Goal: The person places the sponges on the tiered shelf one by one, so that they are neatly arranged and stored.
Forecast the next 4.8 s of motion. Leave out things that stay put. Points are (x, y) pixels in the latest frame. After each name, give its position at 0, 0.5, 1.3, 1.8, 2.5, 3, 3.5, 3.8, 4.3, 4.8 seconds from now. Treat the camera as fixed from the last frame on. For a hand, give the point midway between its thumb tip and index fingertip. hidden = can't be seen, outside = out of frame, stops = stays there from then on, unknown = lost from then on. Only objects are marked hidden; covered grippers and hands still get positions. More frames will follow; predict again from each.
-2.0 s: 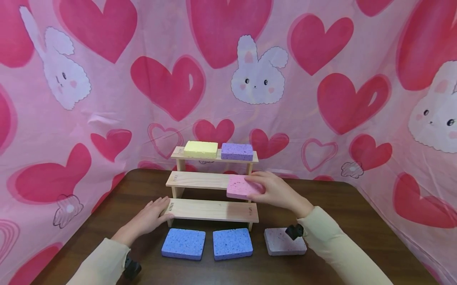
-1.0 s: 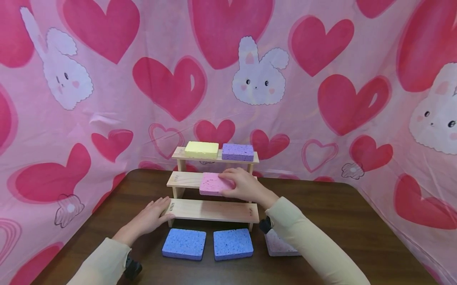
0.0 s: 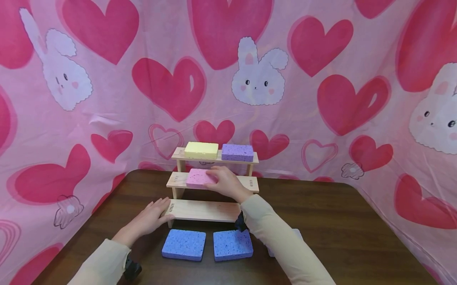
right hand: (203, 180) (199, 181) (197, 180) (198, 179) (204, 177) (217, 179) (232, 185) (241, 190) (256, 199) (270, 214)

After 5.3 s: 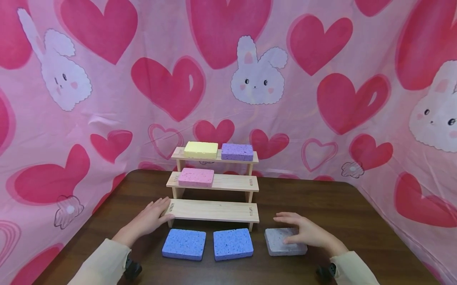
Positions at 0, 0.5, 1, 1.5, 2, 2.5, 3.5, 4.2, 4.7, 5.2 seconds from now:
gray sponge: (286, 241) (286, 241) (285, 241) (286, 240) (283, 235) (277, 224) (254, 193) (244, 182) (238, 179) (234, 179)
right hand: (279, 232) (284, 241) (287, 243) (286, 242) (284, 237) (279, 226) (256, 195) (245, 184) (238, 181) (235, 180)

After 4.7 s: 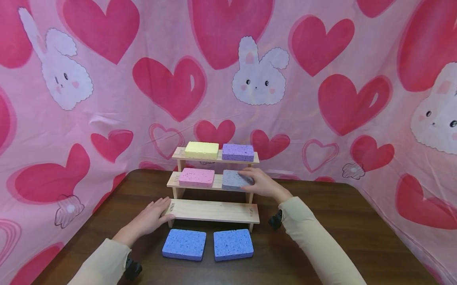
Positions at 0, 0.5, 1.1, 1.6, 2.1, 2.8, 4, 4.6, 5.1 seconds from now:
right hand: (239, 182) (235, 181) (235, 181) (236, 181) (240, 183) (241, 200) (240, 245) (240, 254) (240, 256)

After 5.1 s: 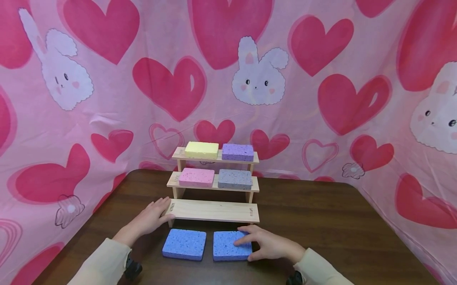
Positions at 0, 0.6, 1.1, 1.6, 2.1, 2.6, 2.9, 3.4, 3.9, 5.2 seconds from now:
blue sponge: (233, 245) (232, 248) (230, 248) (221, 240) (213, 230) (206, 221) (201, 217) (197, 211) (195, 207) (194, 205)
right hand: (240, 255) (240, 258) (237, 257) (230, 249) (221, 239) (213, 229) (209, 225) (203, 218) (201, 214) (198, 212)

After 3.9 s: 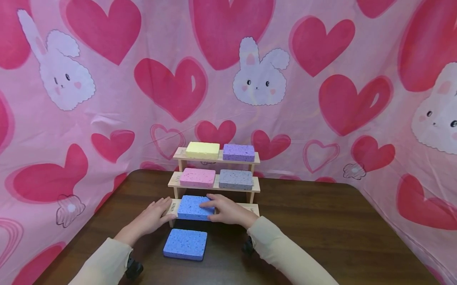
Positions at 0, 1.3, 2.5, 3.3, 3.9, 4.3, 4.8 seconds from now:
right hand: (202, 215) (199, 212) (199, 237) (194, 256) (191, 256) (192, 254) (196, 253)

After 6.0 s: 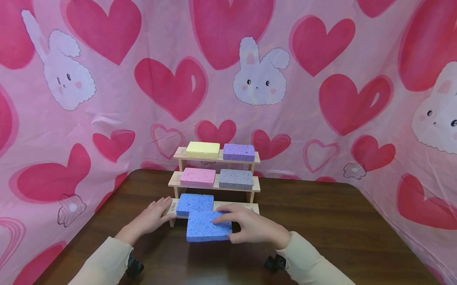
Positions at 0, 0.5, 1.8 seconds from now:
blue sponge: (209, 226) (221, 215) (237, 209)
right hand: (219, 234) (230, 222) (243, 216)

